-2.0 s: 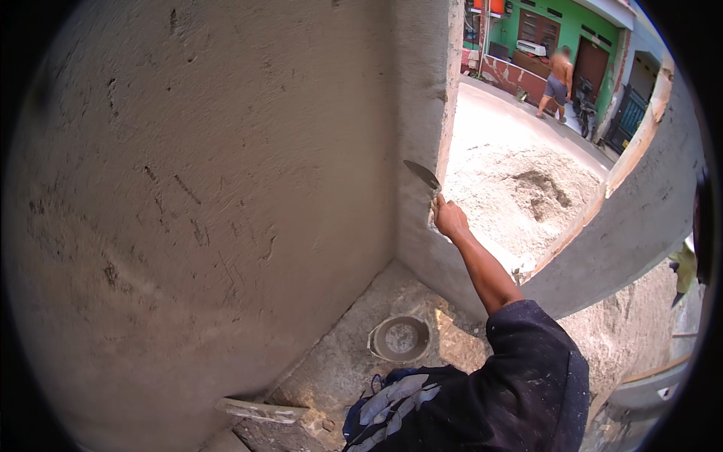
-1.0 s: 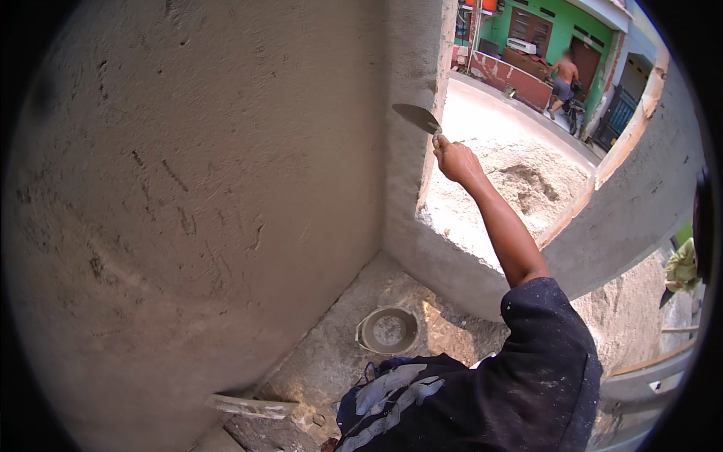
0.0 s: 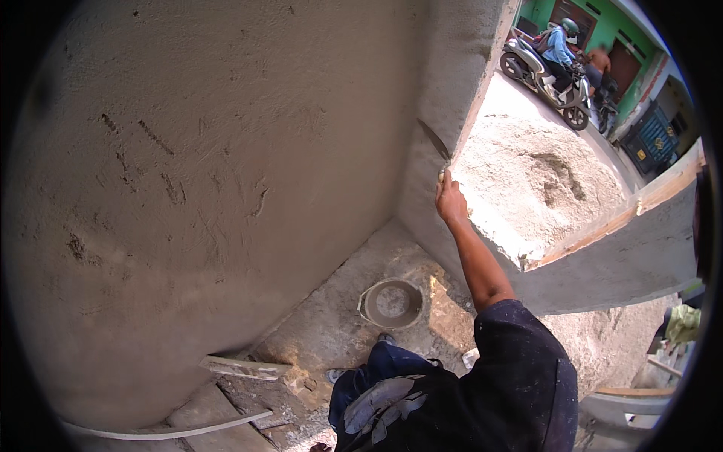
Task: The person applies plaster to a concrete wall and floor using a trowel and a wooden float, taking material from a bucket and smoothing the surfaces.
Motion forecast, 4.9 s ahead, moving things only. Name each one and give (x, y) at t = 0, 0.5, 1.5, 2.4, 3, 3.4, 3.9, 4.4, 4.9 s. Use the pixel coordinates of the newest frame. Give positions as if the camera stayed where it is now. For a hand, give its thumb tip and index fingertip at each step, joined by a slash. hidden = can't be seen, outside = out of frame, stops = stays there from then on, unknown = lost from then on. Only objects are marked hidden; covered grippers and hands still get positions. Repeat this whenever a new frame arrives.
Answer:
steel trowel with wooden handle: (438, 146) (435, 162) (416, 232) (411, 261) (413, 261) (397, 238) (357, 282) (415, 262) (388, 267)
round mortar bucket with handle: (392, 304) (392, 304) (392, 304) (390, 300) (310, 332) (315, 339) (331, 324) (317, 334) (328, 330)
left hand: (326, 441)/(324, 439) (324, 430)/(323, 430) (349, 313)/(345, 310) (374, 301)/(374, 300) (293, 346)/(288, 344) (291, 354)/(288, 355) (306, 334)/(303, 331) (289, 345)/(290, 342) (297, 337)/(300, 334)
right hand: (438, 182)/(447, 166) (431, 202)/(439, 189) (421, 251)/(428, 244) (418, 286)/(424, 278) (412, 264)/(412, 271) (394, 240)/(395, 244) (370, 296)/(372, 290) (412, 270)/(415, 272) (387, 274)/(388, 277)

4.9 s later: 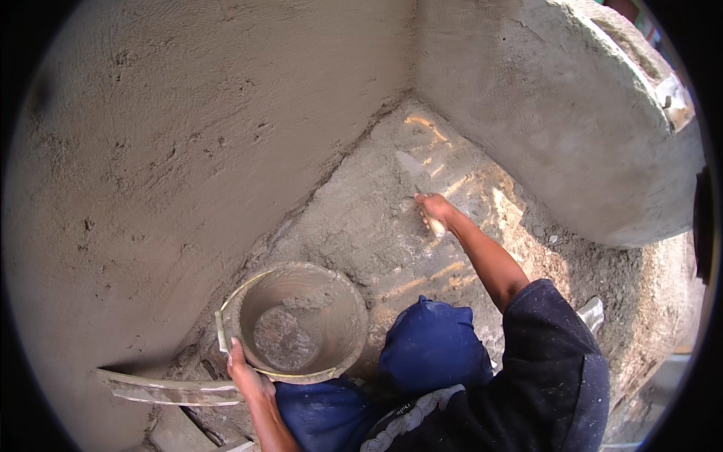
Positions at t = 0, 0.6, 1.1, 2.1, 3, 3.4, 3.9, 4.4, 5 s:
steel trowel with wooden handle: (418, 182) (411, 191) (405, 156) (409, 172) (329, 273) (468, 228) (415, 272) (409, 288) (346, 273)
round mortar bucket with handle: (296, 322) (281, 344) (275, 344) (275, 335) (281, 338) (276, 340) (265, 347) stops
left hand: (230, 341)/(242, 332) (224, 360)/(233, 352) (214, 374)/(224, 363) (228, 355)/(236, 345) (233, 355)/(242, 347) (225, 364)/(237, 355) (219, 369)/(231, 360) (222, 368)/(234, 359) (223, 362)/(234, 355)
right hand: (417, 195)/(419, 203) (424, 222)/(432, 212) (402, 177)/(407, 180) (400, 198)/(407, 199) (365, 300)/(363, 286) (454, 259)/(458, 254) (418, 311)/(424, 307) (422, 328)/(426, 322) (355, 292)/(359, 289)

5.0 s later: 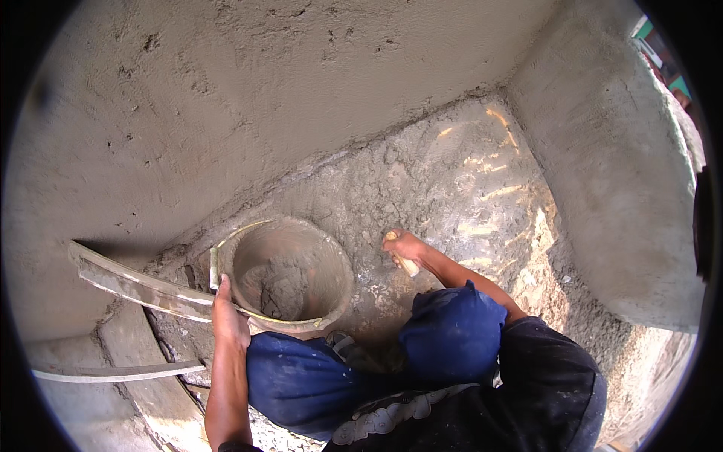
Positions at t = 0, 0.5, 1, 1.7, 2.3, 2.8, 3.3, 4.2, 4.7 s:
steel trowel with wooden handle: (382, 226) (361, 209) (415, 172) (357, 231) (511, 148) (522, 134) (512, 121) (533, 179) (502, 210)
round mortar bucket with handle: (287, 273) (297, 266) (287, 272) (284, 273) (268, 278) (272, 277) (270, 284) (274, 279) (277, 282)
left hand: (224, 274)/(236, 269) (229, 267)/(246, 262) (217, 283)/(233, 279) (216, 277)/(229, 275) (203, 274)/(216, 272) (205, 271)/(218, 268) (204, 277)/(218, 275) stops
right hand: (384, 248)/(387, 247) (394, 240)/(398, 222) (412, 193)/(414, 190) (382, 270)/(382, 255) (496, 180)/(502, 177) (505, 157)/(512, 154) (508, 161)/(512, 152) (526, 217)/(532, 210) (512, 250)/(519, 241)

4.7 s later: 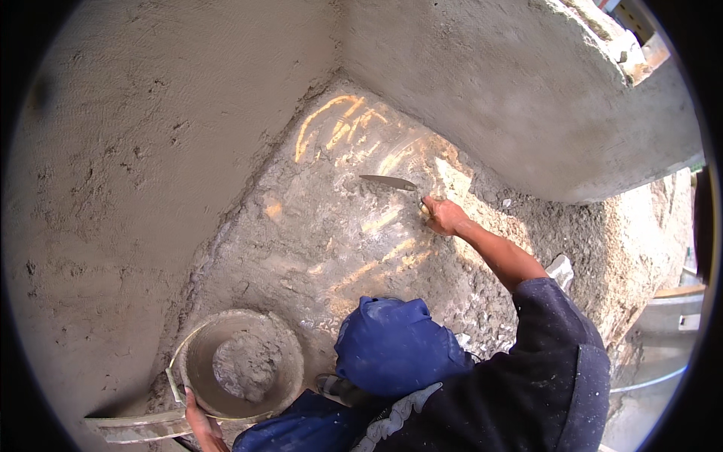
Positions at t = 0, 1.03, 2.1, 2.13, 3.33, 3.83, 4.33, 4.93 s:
steel trowel with wooden handle: (398, 185) (457, 237) (368, 150) (362, 141) (324, 322) (312, 305) stops
left hand: (185, 390)/(197, 382) (185, 391)/(196, 383) (188, 390)/(197, 385) (188, 390)/(198, 386) (190, 395)/(199, 395) (189, 393)/(199, 396) (189, 392)/(197, 395) (192, 404)/(208, 408)
right hand: (431, 215)/(434, 202) (441, 280)/(453, 269) (380, 188)/(388, 174) (373, 178)/(382, 166) (359, 314)/(360, 312) (301, 281)/(302, 267) (300, 280)/(298, 268) (387, 259)/(382, 241)

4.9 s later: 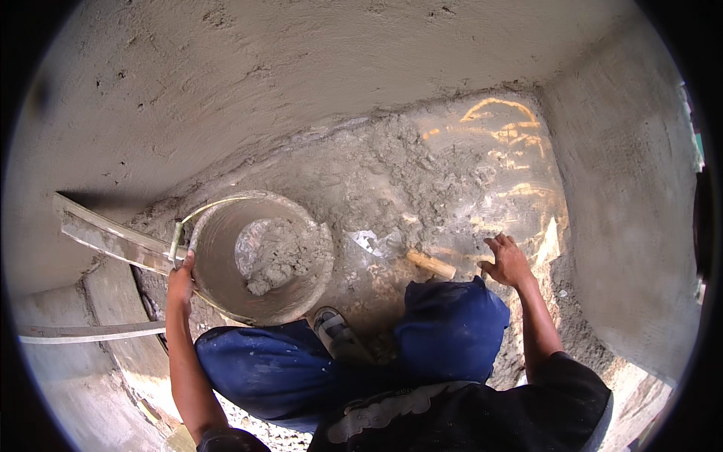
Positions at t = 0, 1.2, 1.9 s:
steel trowel with wooden handle: (389, 247) (334, 168) (362, 195)
left hand: (189, 252)/(198, 264) (202, 243)/(198, 262) (193, 262)/(199, 277)
right hand: (476, 260)/(481, 243) (365, 191)/(369, 176) (403, 220)/(402, 210)

